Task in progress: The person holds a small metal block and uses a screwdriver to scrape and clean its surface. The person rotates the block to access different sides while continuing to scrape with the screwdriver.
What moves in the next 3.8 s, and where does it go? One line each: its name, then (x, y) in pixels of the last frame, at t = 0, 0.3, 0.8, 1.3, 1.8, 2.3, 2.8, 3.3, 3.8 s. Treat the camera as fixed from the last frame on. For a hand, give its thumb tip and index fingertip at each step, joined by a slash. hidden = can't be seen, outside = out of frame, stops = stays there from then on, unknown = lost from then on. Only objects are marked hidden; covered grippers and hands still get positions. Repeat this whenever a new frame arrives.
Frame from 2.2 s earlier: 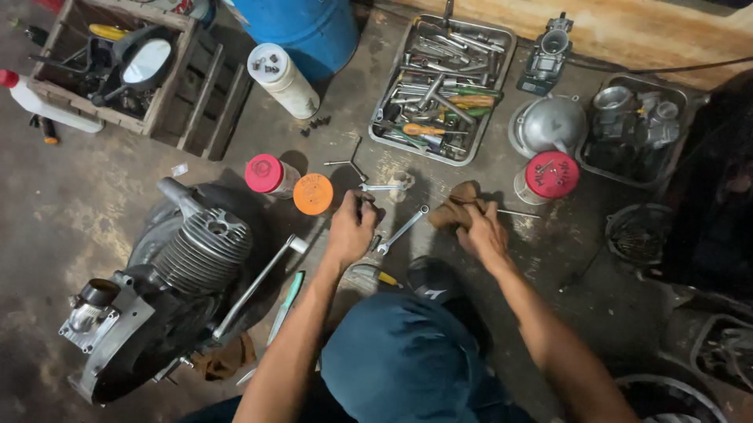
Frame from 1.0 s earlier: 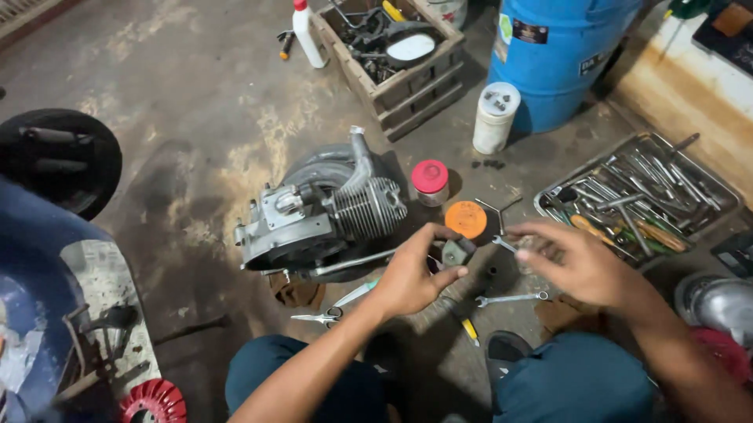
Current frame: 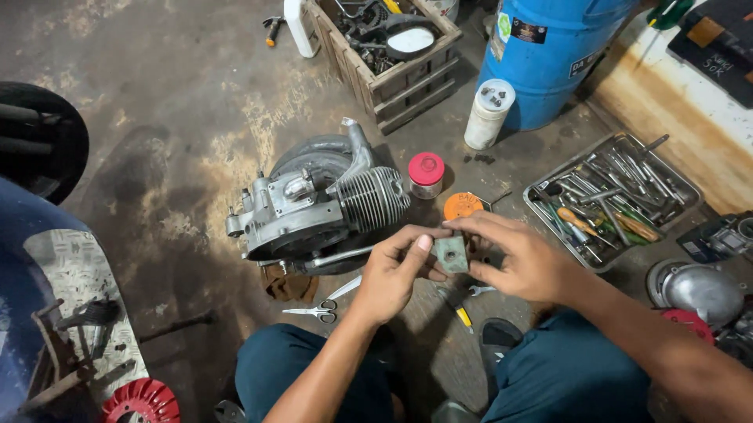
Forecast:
small gray metal block with a hole: (451, 254) (456, 255) (458, 254) (459, 259) (465, 268) (462, 268) (442, 254) (445, 226) (521, 213)
left hand: (427, 238)/(446, 233) (438, 250)/(451, 233) (441, 252)/(452, 231) (440, 258)/(450, 237) (446, 268)/(454, 243) (438, 267)/(449, 240) (439, 262)/(439, 223) (446, 240)/(433, 214) (528, 227)/(514, 200)
right hand: (471, 272)/(451, 228) (473, 271)/(458, 228) (478, 276)/(464, 229) (469, 286)/(465, 234) (471, 294)/(458, 238) (470, 289)/(461, 240) (468, 269)/(460, 221) (571, 192)/(566, 186) (671, 235)/(667, 231)

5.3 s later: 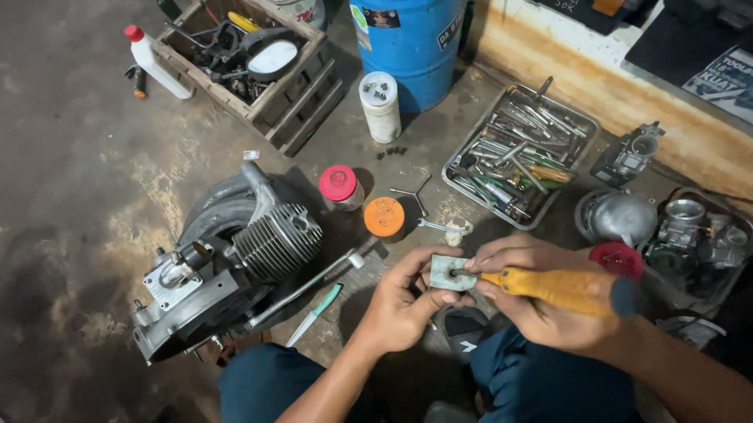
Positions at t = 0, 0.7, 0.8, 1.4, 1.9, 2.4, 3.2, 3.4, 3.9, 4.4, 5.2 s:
small gray metal block with a hole: (452, 273) (455, 290) (454, 295) (442, 294) (457, 304) (454, 314) (454, 317) (455, 317) (434, 306) (434, 304) (405, 301)
orange-handled screwdriver: (551, 286) (508, 251) (549, 277) (509, 281) (532, 255) (622, 292) (616, 322) (616, 331) (558, 226) (519, 218) (563, 396)
left hand: (455, 297)/(456, 252) (445, 306)/(460, 270) (451, 311)/(460, 272) (436, 314)/(442, 274) (428, 316)/(452, 281) (454, 330)/(458, 286) (448, 339)/(463, 294) (447, 340)/(463, 295) (456, 327)/(433, 287) (456, 324)/(429, 279) (382, 261)/(425, 278)
right hand: (488, 291)/(483, 268) (469, 287)/(474, 276) (480, 296)/(479, 283) (455, 301)/(461, 295) (474, 298)/(474, 290) (503, 321)/(521, 296) (499, 333)/(503, 308) (496, 339)/(502, 313) (491, 282)/(507, 251) (507, 235)/(488, 233) (500, 391)/(516, 364)

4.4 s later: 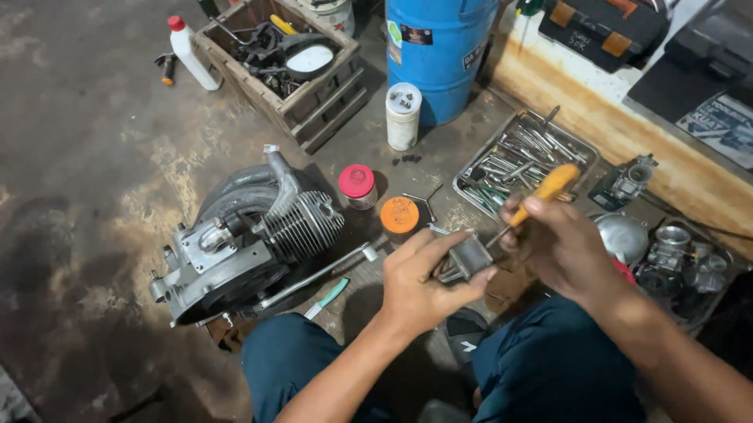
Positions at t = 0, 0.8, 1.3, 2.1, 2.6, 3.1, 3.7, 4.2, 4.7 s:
small gray metal block with a hole: (469, 255) (437, 259) (439, 260) (449, 272) (452, 264) (474, 272) (484, 283) (465, 273) (400, 287)
orange-handled screwdriver: (539, 196) (582, 329) (563, 334) (552, 345) (541, 303) (541, 233) (547, 222) (621, 266) (518, 333)
left hand: (487, 274)/(467, 232) (419, 223)/(457, 240) (427, 224)/(466, 249) (444, 235)/(467, 259) (451, 242)/(466, 258) (467, 242)/(486, 263) (479, 253)/(492, 277) (440, 239)/(471, 251) (372, 274)/(397, 270)
right hand: (533, 203)/(514, 205) (531, 318)/(547, 291) (515, 323)/(534, 299) (499, 340)/(511, 309) (486, 295)/(479, 282) (510, 236)/(495, 248) (516, 228)/(510, 245) (592, 250)/(581, 245) (454, 320)/(475, 302)

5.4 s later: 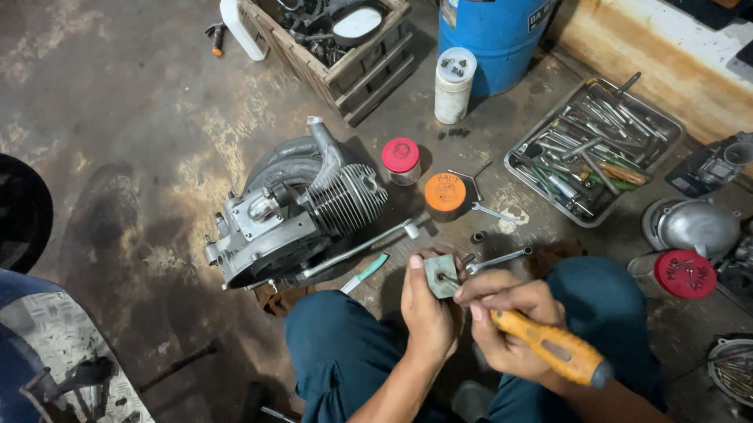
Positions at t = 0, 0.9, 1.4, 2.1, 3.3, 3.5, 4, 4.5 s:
small gray metal block with a hole: (441, 275) (451, 284) (450, 290) (448, 287) (424, 239) (431, 239) (435, 245) (429, 267)
orange-handled screwdriver: (539, 337) (545, 354) (535, 308) (585, 309) (555, 273) (574, 295) (533, 304) (525, 299)
left hand: (415, 262)/(441, 266) (424, 265)/(445, 267) (430, 264)/(453, 275) (435, 256)/(456, 269) (413, 257)/(408, 218) (422, 258)/(414, 220) (439, 264)/(424, 229) (395, 256)/(431, 252)
right hand: (470, 311)/(497, 298) (481, 321)/(516, 310) (475, 309)/(492, 293) (509, 309)/(524, 292) (505, 253)/(502, 238) (519, 278)/(519, 252) (478, 287)/(479, 263) (465, 289)/(454, 274)

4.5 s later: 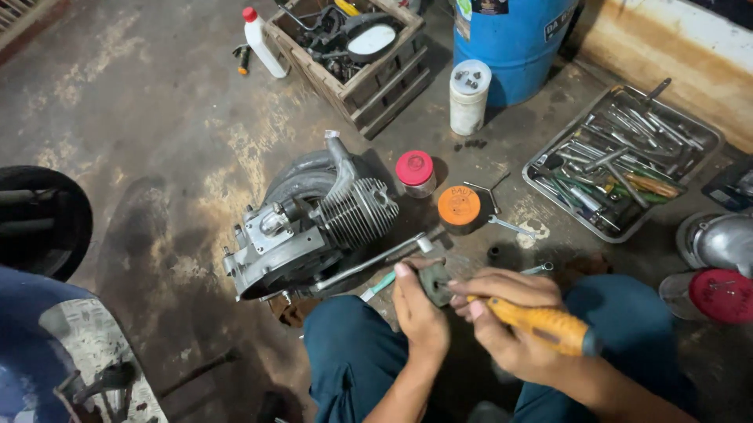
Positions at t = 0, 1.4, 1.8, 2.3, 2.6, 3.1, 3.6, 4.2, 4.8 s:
small gray metal block with a hole: (435, 283) (448, 309) (441, 293) (456, 297) (450, 297) (430, 289) (424, 286) (429, 285) (440, 284)
orange-handled screwdriver: (532, 321) (547, 282) (574, 313) (543, 348) (528, 352) (491, 377) (566, 332) (552, 344) (553, 330)
left hand: (401, 272)/(438, 268) (439, 268)/(462, 292) (425, 258)/(458, 275) (437, 268)/(459, 282) (429, 267)/(452, 284) (409, 260)/(440, 270) (408, 256)/(435, 262) (406, 256)/(434, 265) (410, 271)/(437, 247)
right hand: (469, 309)/(457, 293) (490, 304)/(476, 308) (507, 307)/(495, 295) (486, 340)/(486, 325) (473, 336)/(475, 326) (448, 340)/(447, 331) (509, 296)/(517, 279) (479, 320)/(474, 299) (477, 312)/(471, 298)

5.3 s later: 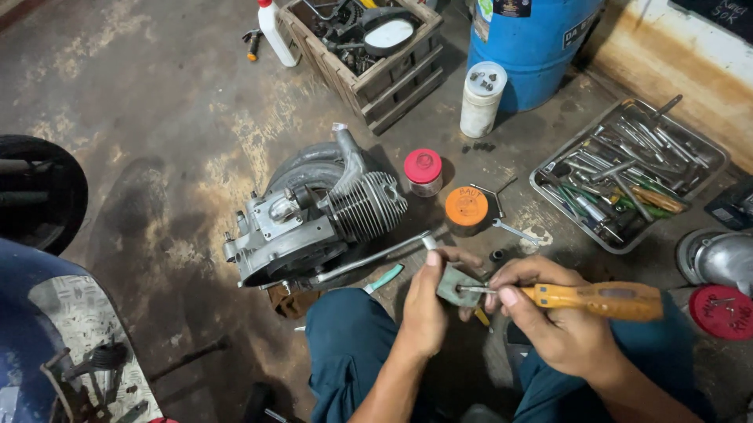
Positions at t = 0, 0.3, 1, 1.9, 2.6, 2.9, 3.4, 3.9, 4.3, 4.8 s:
small gray metal block with a hole: (459, 287) (452, 291) (448, 276) (437, 276) (451, 280) (455, 281) (477, 276) (444, 268) stops
orange-handled screwdriver: (573, 298) (566, 298) (547, 341) (577, 352) (551, 351) (546, 299) (575, 270) (559, 273) (547, 289) (534, 321)
left hand: (431, 253)/(476, 263) (423, 265)/(456, 276) (424, 262)/(444, 263) (419, 252)/(443, 261) (416, 256)/(457, 265) (421, 254)/(453, 265) (454, 257)/(471, 261) (445, 266)/(445, 250) (430, 256)/(444, 258) (426, 247)/(443, 258)
right hand: (507, 297)/(498, 288) (494, 299)/(498, 302) (476, 308)/(488, 302) (506, 312)/(511, 293) (482, 315)/(482, 296) (476, 299)/(483, 289) (530, 262)/(520, 255) (521, 266)/(528, 259) (498, 287)/(499, 270) (486, 317)/(490, 297)

